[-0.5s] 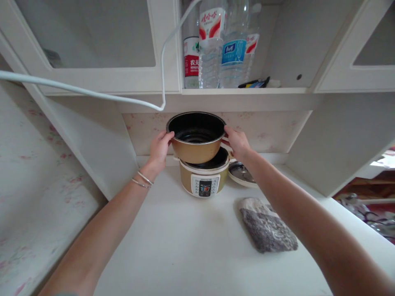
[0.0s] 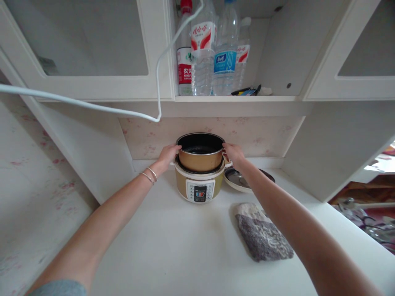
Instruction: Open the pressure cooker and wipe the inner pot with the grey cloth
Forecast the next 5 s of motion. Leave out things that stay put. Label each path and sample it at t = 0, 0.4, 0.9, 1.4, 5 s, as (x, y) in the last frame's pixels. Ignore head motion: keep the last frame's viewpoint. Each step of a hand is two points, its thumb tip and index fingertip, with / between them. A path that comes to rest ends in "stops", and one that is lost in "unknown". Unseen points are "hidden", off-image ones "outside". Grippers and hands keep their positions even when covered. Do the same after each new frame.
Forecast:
black and gold inner pot: (201, 152) (200, 158) stops
white and brown cooker lid: (246, 181) (246, 181) (246, 181) (246, 181) (253, 175)
left hand: (182, 147)/(182, 148) (182, 156)/(181, 159) (181, 155)/(180, 157) (184, 153)/(186, 150) (156, 235)/(158, 233)
right hand: (223, 145)/(220, 148) (222, 154)/(220, 159) (219, 156)/(219, 155) (215, 154)/(215, 154) (265, 161)/(265, 161)

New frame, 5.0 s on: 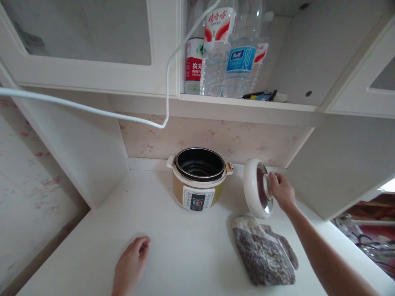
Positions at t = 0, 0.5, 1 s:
white and brown cooker lid: (258, 188) (245, 178) (205, 164)
right hand: (271, 174)/(271, 173) (245, 167)/(244, 160) (202, 152)/(204, 146)

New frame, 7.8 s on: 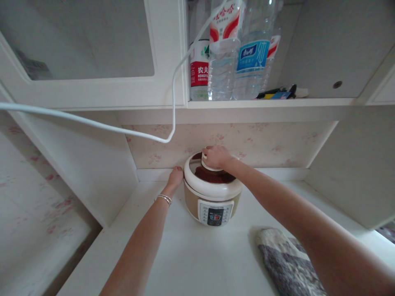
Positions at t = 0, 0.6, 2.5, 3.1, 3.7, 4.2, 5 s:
grey patterned cloth: (287, 263) (287, 263) (208, 147) (206, 167) (237, 159) (235, 164) (212, 145)
left hand: (179, 167)/(183, 171) (171, 172)/(174, 172) (203, 154)/(200, 147) (209, 197)/(215, 189) (255, 175)/(255, 174) (251, 182)/(252, 178) (184, 168)/(186, 166)
right hand: (204, 156)/(205, 154) (249, 175)/(244, 169) (237, 164)/(235, 157) (214, 193)/(204, 185) (257, 163)/(247, 161) (251, 165)/(242, 173) (177, 159)/(184, 161)

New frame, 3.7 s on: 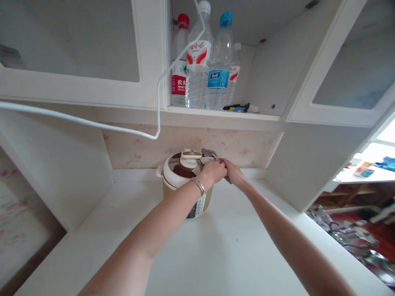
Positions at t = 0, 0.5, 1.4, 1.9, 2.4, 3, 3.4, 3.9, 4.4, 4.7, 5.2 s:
grey patterned cloth: (211, 160) (208, 163) (190, 146) (182, 138) (193, 159) (210, 189) (177, 192) (163, 155) (156, 185) (192, 231) (271, 258)
left hand: (222, 172)/(223, 171) (218, 176)/(220, 174) (164, 165)/(165, 164) (180, 140)/(178, 141) unknown
right hand: (224, 161)/(218, 161) (219, 163)/(213, 170) (157, 157)/(164, 160) (200, 181)/(194, 179) (217, 207)/(211, 204) (200, 231)/(196, 237) (200, 236)/(196, 243) (205, 246)/(200, 254) (206, 252)/(200, 259) (215, 248)/(209, 237) (278, 247)/(278, 246)

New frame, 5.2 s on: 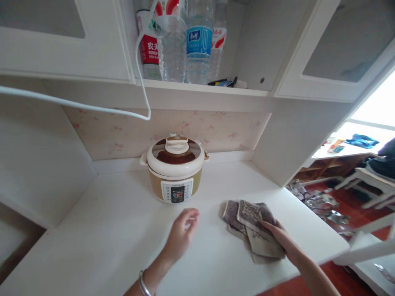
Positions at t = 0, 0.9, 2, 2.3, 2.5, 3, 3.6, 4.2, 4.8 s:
white and brown cooker lid: (176, 154) (176, 154) (231, 151) stops
gold and white pressure cooker body: (176, 183) (180, 183) (226, 175) stops
grey patterned cloth: (253, 227) (261, 227) stops
left hand: (195, 220)/(197, 215) (155, 174)/(156, 166) (211, 169)/(206, 160) (201, 187)/(201, 183) (181, 214)/(184, 213) (165, 237)/(167, 238) (160, 241)/(161, 240) (159, 238)/(159, 235) (157, 235)/(156, 232)
right hand: (260, 218)/(259, 217) (203, 246)/(198, 225) (202, 244)/(198, 224) (205, 236)/(200, 224) (205, 225)/(202, 223) (197, 227)/(195, 218) (196, 230)/(195, 219) unknown

